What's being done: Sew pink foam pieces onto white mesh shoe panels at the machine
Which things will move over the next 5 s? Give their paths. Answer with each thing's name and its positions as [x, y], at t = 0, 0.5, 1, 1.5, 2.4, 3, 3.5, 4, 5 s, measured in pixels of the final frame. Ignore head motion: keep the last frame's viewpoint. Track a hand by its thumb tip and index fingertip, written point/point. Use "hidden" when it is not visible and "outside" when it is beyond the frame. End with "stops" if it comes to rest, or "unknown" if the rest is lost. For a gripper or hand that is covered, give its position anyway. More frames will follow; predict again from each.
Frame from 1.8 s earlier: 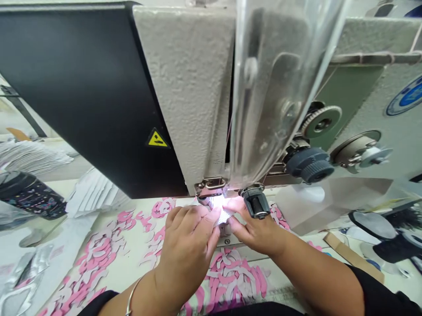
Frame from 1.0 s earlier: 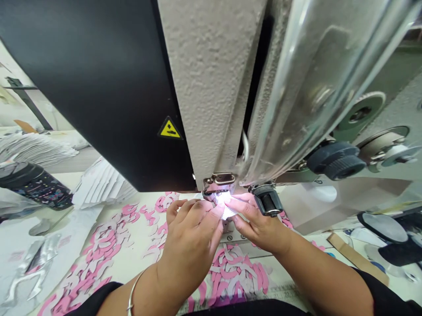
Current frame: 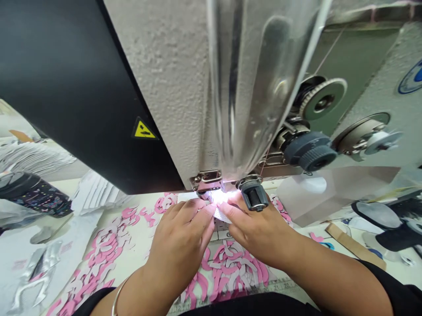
white mesh shoe panel: [220, 206] [224, 209] [223, 211] [220, 212] [218, 201] [226, 193] [207, 189] [192, 186] [192, 186]
white mesh shoe panel: [38, 268] [38, 268] [38, 268] [38, 268] [38, 268] [38, 268] [38, 268] [9, 281] outside
left hand: [207, 216]/[213, 210] [210, 214]/[214, 207] [212, 213]/[214, 210] [205, 217]/[213, 205] [203, 214]/[208, 206] [153, 264]/[162, 256] [120, 253]/[128, 244] [55, 283]/[52, 272] outside
right hand: [231, 220]/[226, 222] [234, 218]/[226, 214] [235, 219]/[223, 214] [228, 223]/[218, 212] [226, 215]/[215, 203] [231, 202]/[226, 197] unknown

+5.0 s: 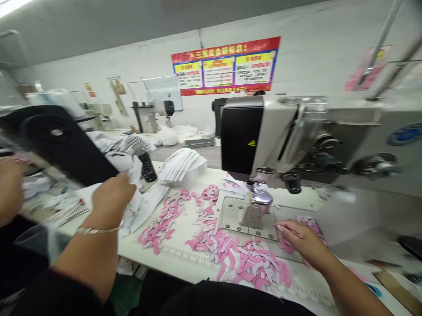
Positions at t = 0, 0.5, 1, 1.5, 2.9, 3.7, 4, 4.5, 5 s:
white mesh shoe panel: [131, 183] [240, 217] [292, 220] [278, 213] [279, 208] [268, 198] [266, 199] [264, 199] [263, 198]
curved pink foam piece: hidden hidden hidden hidden [232, 222] [247, 202] [253, 203] stops
left hand: [134, 183]/[131, 185] [231, 204]/[228, 209] [247, 194]/[240, 197] [226, 188]/[223, 192] [234, 221]/[233, 223] [248, 198]/[242, 199] [256, 197]/[248, 198] stops
right hand: [278, 226]/[274, 228] [268, 230]/[258, 223] [317, 200]/[306, 200] [324, 206]/[305, 200] [294, 237]/[295, 241] [267, 212]/[264, 209] [263, 211]/[259, 206] stops

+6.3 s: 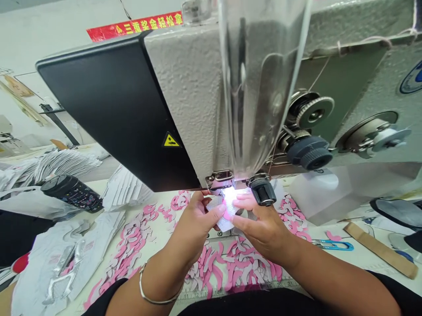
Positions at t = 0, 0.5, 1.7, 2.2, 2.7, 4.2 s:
white mesh shoe panel: [233, 201] [231, 205] [231, 206] [232, 205] [234, 200] [269, 209]
curved pink foam piece: [228, 214] [228, 209] [229, 208] [230, 206] [230, 202] hidden
left hand: [227, 204]/[220, 196] [228, 202]/[226, 201] [228, 201]/[226, 203] [228, 201]/[225, 202] [227, 201]/[224, 203] [223, 193]/[218, 196]
right hand: [244, 218]/[232, 221] [245, 213]/[231, 216] [242, 209]/[233, 215] [242, 209]/[233, 212] [240, 208]/[231, 210] [239, 211]/[228, 201]

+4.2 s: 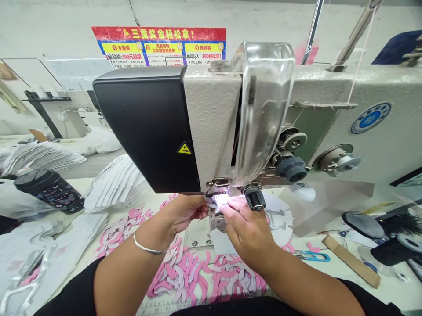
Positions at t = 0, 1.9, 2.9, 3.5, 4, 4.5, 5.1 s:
white mesh shoe panel: [257, 218] [235, 233] [242, 214] [242, 214] [242, 214] [228, 215] [226, 217]
curved pink foam piece: hidden hidden hidden [215, 244] [221, 258] [214, 220] [219, 221]
left hand: [216, 199]/[211, 202] [225, 238]/[222, 243] [212, 240]/[210, 246] [214, 249]/[212, 253] [225, 266]/[220, 263] [213, 212]/[206, 215] [219, 213]/[209, 217]
right hand: [229, 218]/[220, 208] [239, 198]/[236, 204] [236, 249]/[233, 249] [226, 256]/[229, 251] [224, 256]/[233, 271] [233, 231]/[229, 220] [233, 230]/[228, 221]

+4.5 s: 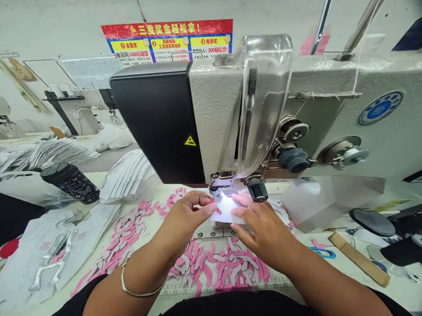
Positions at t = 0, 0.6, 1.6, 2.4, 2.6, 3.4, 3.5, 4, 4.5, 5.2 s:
curved pink foam piece: [218, 211] [223, 212] [224, 214] [222, 209] [222, 209] [225, 203] [224, 204] [224, 203] [223, 199] hidden
left hand: [217, 203]/[210, 206] [222, 205]/[214, 208] [223, 207]/[215, 213] [223, 204]/[213, 204] [225, 203]/[217, 205] [223, 199]/[219, 200] stops
right hand: [236, 222]/[233, 212] [236, 221]/[232, 213] [237, 222]/[231, 214] [236, 222]/[225, 213] [237, 222]/[226, 214] [238, 219]/[227, 209] [237, 219]/[227, 209] [238, 218]/[227, 209] [238, 216]/[227, 205] [242, 215]/[224, 203]

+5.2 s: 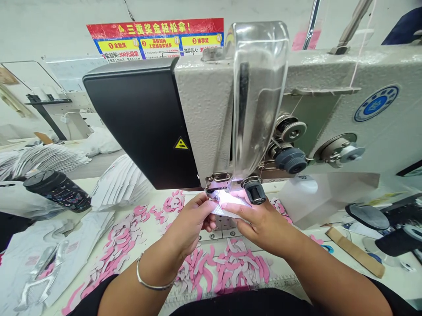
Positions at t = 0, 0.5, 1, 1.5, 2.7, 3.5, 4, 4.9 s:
white mesh shoe panel: [229, 204] [231, 206] [230, 203] [230, 199] [245, 218] [243, 211] [244, 209] [236, 217]
curved pink foam piece: hidden hidden hidden hidden [210, 237] [224, 243] [229, 240] [225, 245]
left hand: [219, 202]/[218, 204] [221, 202]/[218, 206] [218, 201]/[215, 205] [217, 192]/[212, 203] [203, 195]/[197, 199] [137, 238]/[135, 239] [148, 220]/[144, 214] [165, 226]/[163, 225]
right hand: [241, 217]/[222, 206] [239, 219]/[225, 204] [235, 219]/[221, 203] [236, 211]/[225, 202] [243, 244]/[230, 223] [281, 212]/[279, 206] [274, 212]/[271, 205] [273, 232]/[264, 223]

